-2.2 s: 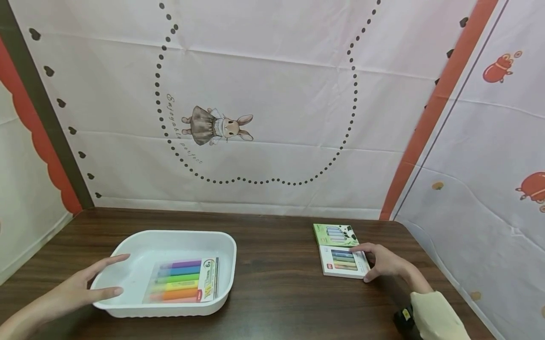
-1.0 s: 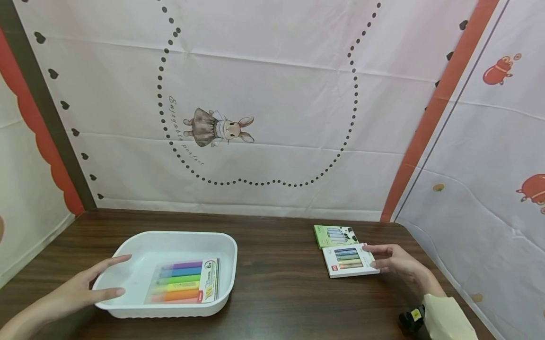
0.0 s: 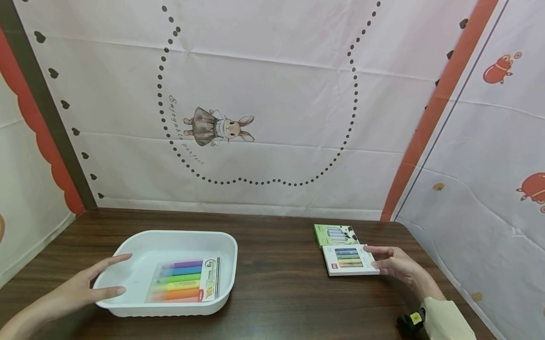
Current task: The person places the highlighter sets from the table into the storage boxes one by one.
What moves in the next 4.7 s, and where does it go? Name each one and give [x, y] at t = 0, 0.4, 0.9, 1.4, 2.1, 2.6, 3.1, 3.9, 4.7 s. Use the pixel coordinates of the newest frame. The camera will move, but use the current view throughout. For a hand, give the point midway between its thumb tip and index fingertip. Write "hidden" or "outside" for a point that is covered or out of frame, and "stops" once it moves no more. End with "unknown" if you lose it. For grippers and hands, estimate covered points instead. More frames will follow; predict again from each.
white highlighter box: [350, 260] [348, 258] [345, 256] [342, 252] [336, 249] [330, 246] [323, 245] [314, 241] [303, 239]
right hand: [363, 257] [361, 256] [359, 254] [356, 251] [351, 247] [345, 244] [339, 243] [329, 238] [320, 235]

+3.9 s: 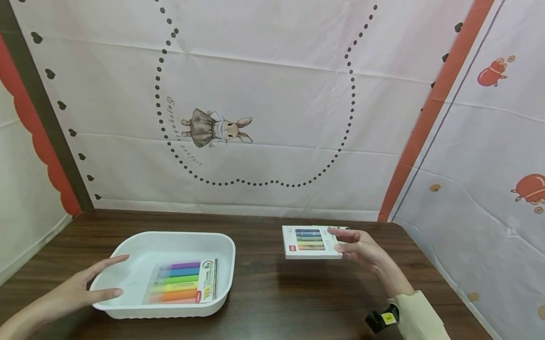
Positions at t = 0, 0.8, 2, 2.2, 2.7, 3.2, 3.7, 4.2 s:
white highlighter box: [312, 242] [301, 240] [279, 240] [276, 240] [265, 241] [254, 242] [243, 244] [229, 250]
right hand: [327, 239] [318, 236] [297, 237] [293, 237] [284, 238] [273, 239] [262, 240] [248, 246]

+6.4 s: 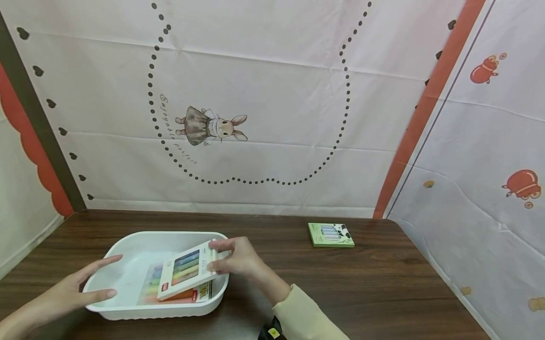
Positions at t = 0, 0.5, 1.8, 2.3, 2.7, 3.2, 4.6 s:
white highlighter box: [188, 269] [182, 275] [178, 281] stops
right hand: [203, 259] [204, 260] [237, 244] [259, 236] [273, 233] [287, 230] [324, 224]

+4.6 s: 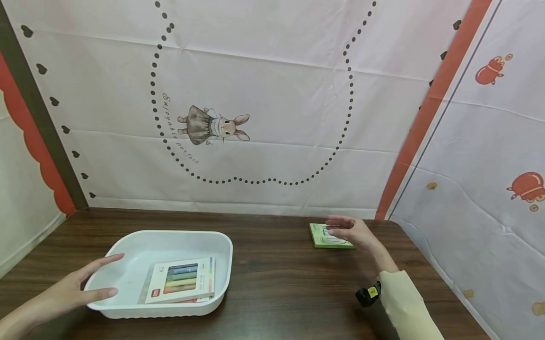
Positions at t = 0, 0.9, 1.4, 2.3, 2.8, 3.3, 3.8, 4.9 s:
right hand: [326, 225] [341, 222] [345, 226] [337, 235] [335, 239] [336, 237] [339, 234] [346, 233]

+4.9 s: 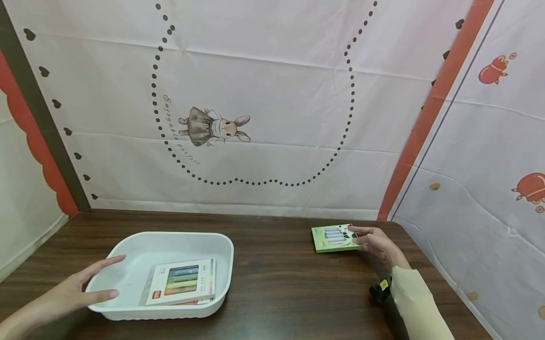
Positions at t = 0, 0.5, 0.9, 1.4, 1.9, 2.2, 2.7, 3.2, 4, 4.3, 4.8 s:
green cow-print highlighter box: [336, 238] [336, 238] [335, 238] [335, 237] [333, 235] [331, 234] [326, 235] [322, 234] [310, 236] [305, 236] [299, 236]
right hand: [348, 235] [348, 235] [348, 235] [348, 235] [345, 234] [342, 234] [340, 233] [336, 234] [325, 236] [320, 236] [314, 235]

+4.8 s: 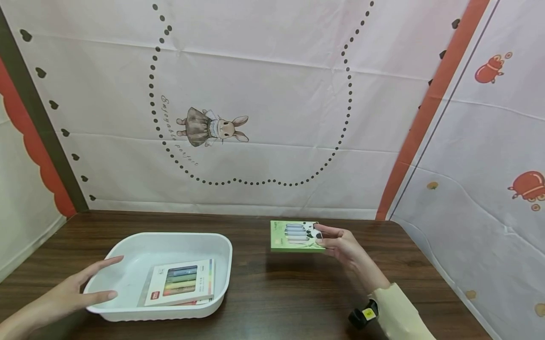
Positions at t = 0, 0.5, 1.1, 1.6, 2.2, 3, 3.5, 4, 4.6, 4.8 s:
green cow-print highlighter box: [297, 236] [290, 236] [282, 234] [274, 234] [263, 235] [245, 240] [234, 242] [222, 247] [206, 257] [202, 260]
right hand: [312, 235] [306, 234] [298, 232] [291, 231] [281, 232] [263, 237] [252, 238] [242, 243] [228, 250] [224, 252]

